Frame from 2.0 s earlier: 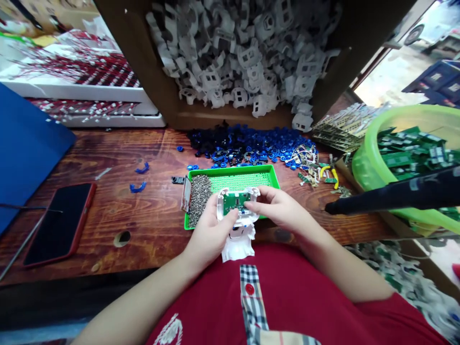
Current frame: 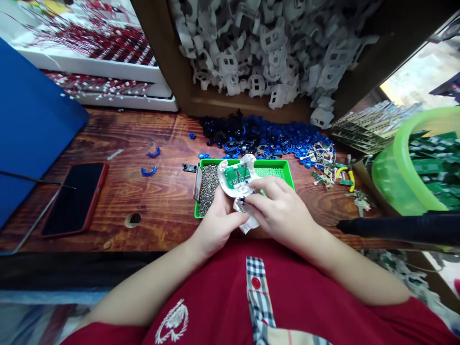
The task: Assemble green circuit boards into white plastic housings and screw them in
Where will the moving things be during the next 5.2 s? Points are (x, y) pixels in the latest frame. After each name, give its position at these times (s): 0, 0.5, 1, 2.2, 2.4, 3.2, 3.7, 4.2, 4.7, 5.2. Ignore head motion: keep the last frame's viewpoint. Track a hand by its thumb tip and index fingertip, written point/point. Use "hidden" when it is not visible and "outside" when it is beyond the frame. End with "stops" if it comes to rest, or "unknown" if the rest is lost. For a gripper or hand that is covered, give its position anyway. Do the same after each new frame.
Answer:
white plastic housing with green circuit board: (239, 190) (253, 192) (259, 184) stops
small round blue button: (241, 204) (251, 200) (259, 193) (259, 193) (259, 193) (259, 193) hidden hidden hidden hidden
small green circuit board with wire connector: hidden (319, 173) (313, 168) (263, 199) (264, 198) (275, 184) (289, 174) (262, 184) (256, 187) (254, 186)
left hand: (254, 213)/(243, 177) (255, 200)/(260, 184) (259, 216)/(255, 195) (257, 203)/(261, 200) (259, 205)/(263, 199) (230, 152)/(230, 145) (252, 192)/(251, 187) (257, 193)/(260, 186) (261, 191)/(264, 184) (259, 190)/(262, 181)
right hand: (249, 205)/(246, 201) (321, 176)/(319, 173) (313, 175)/(314, 169) (272, 204)/(268, 200) (274, 203)/(270, 194) (284, 195)/(284, 185) (291, 179)/(295, 167) (274, 196)/(273, 184) (268, 197)/(263, 188) (269, 199)/(263, 186)

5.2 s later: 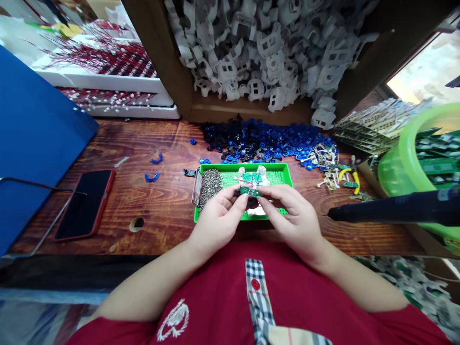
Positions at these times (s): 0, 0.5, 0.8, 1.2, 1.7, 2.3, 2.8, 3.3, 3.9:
right hand: (264, 204)/(257, 191) (264, 207)/(257, 190) (261, 207)/(257, 190) (260, 210)/(261, 188) (254, 212)/(257, 187) (256, 213)/(260, 187) (256, 214)/(261, 184) (255, 211)/(257, 181) (254, 215)/(254, 184)

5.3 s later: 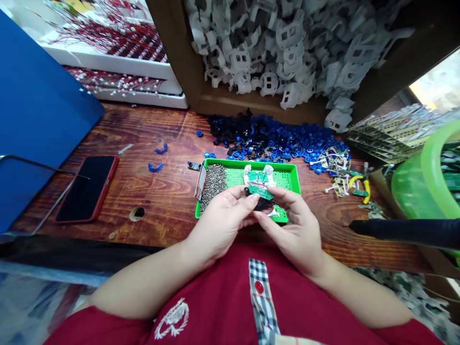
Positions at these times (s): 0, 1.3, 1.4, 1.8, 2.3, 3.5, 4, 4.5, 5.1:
small green circuit board with wire connector: (261, 192) (262, 193) (262, 195) (260, 197) (259, 199) (237, 189) (239, 187) (244, 185) (253, 202)
small black plastic bracket: (262, 202) (263, 204) (264, 205) (260, 207) (259, 209) (199, 183) (200, 194) (233, 209) (243, 215)
left hand: (262, 195)/(268, 187) (264, 200)/(265, 199) (265, 200)/(265, 199) (263, 199)/(260, 197) (265, 205)/(259, 198) (206, 186)/(205, 174) (200, 197)/(198, 178) (238, 216)/(239, 204) (248, 221)/(251, 212)
right hand: (259, 218)/(268, 191) (276, 204)/(269, 191) (277, 202)/(269, 194) (275, 203)/(268, 197) (278, 208)/(268, 201) (248, 188)/(241, 189) (232, 192)/(234, 187) (246, 205)/(249, 179) (257, 204)/(255, 187)

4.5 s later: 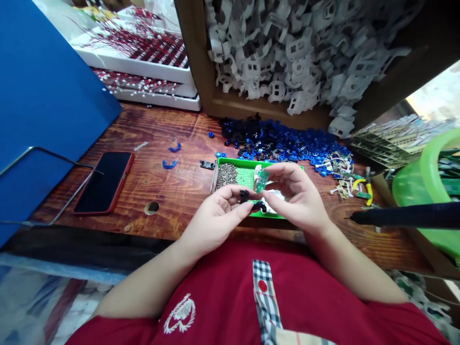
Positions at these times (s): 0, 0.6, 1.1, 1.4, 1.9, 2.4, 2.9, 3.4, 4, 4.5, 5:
small green circuit board with wire connector: (262, 179) (269, 195) (279, 195) (267, 200) (264, 202) (263, 202) (262, 203) (264, 210) (269, 240) stops
small black plastic bracket: (252, 200) (261, 207) (263, 208) (266, 207) (261, 206) (261, 208) (261, 209) (264, 215) (272, 224) (272, 231) (272, 230)
left hand: (258, 206)/(257, 196) (266, 212)/(268, 204) (268, 213)/(264, 201) (270, 213)/(264, 200) (269, 213)/(265, 202) (265, 207)/(260, 198) (264, 207)/(259, 200) (264, 210)/(263, 200) (253, 244)/(269, 239) (249, 252)/(272, 262) (253, 251)/(279, 251)
right hand: (263, 197)/(267, 174) (274, 197)/(270, 182) (291, 198)/(292, 189) (278, 204)/(275, 197) (274, 211)/(271, 205) (276, 213)/(269, 204) (277, 215)/(268, 206) (280, 232)/(283, 208) (285, 239)/(283, 227) (281, 245)/(278, 238) (279, 243)/(277, 233)

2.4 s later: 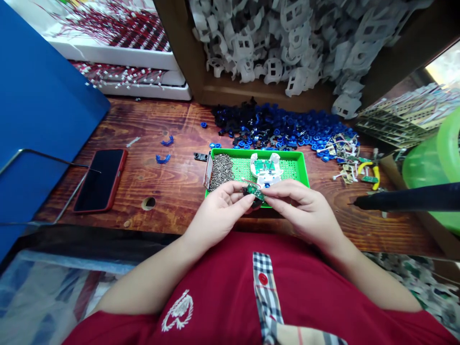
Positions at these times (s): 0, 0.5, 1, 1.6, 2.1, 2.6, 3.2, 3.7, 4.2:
small green circuit board with wire connector: (255, 193) (255, 194) (254, 201) (260, 232) (263, 236) (260, 236) (255, 223) (258, 191) (261, 178)
small black plastic bracket: (254, 198) (254, 200) (255, 206) (263, 216) (265, 223) (263, 222) (248, 228) (259, 200) (261, 188)
left hand: (258, 197)/(253, 189) (256, 198)/(252, 190) (254, 202)/(254, 191) (244, 237)/(259, 232) (243, 244)/(264, 253) (245, 243)/(268, 244) (246, 233)/(264, 218) (258, 197)/(252, 189) (265, 181)/(259, 179)
right hand: (270, 203)/(262, 195) (270, 205)/(261, 196) (272, 223)/(273, 199) (277, 230)/(274, 218) (272, 237)/(271, 229) (270, 235)/(269, 224) (272, 229)/(269, 214) (263, 217)/(266, 191) (267, 201)/(269, 179)

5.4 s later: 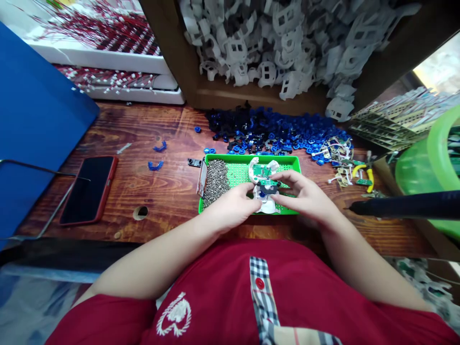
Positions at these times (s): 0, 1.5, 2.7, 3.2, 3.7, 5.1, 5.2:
white plastic housing with green circuit board: (264, 184) (258, 182) (251, 182) (251, 181) (246, 180) (252, 183) (253, 184)
small green circuit board with wire connector: (268, 183) (260, 195) (250, 192) (249, 194) (244, 191) (250, 199) (251, 199)
small black plastic bracket: (268, 191) (269, 200) (250, 198) (248, 200) (242, 197) (252, 203) (252, 203)
left hand: (266, 204)/(268, 192) (267, 203)/(257, 177) (260, 208)/(259, 176) (258, 212)/(257, 178) (254, 203)/(249, 171) (250, 207)/(252, 190) (249, 207)/(252, 188)
right hand: (273, 197)/(272, 181) (274, 211)/(267, 190) (254, 207)/(255, 200) (252, 208)/(257, 204) (252, 210)/(254, 208) (264, 201)/(266, 197) (264, 201)/(264, 198)

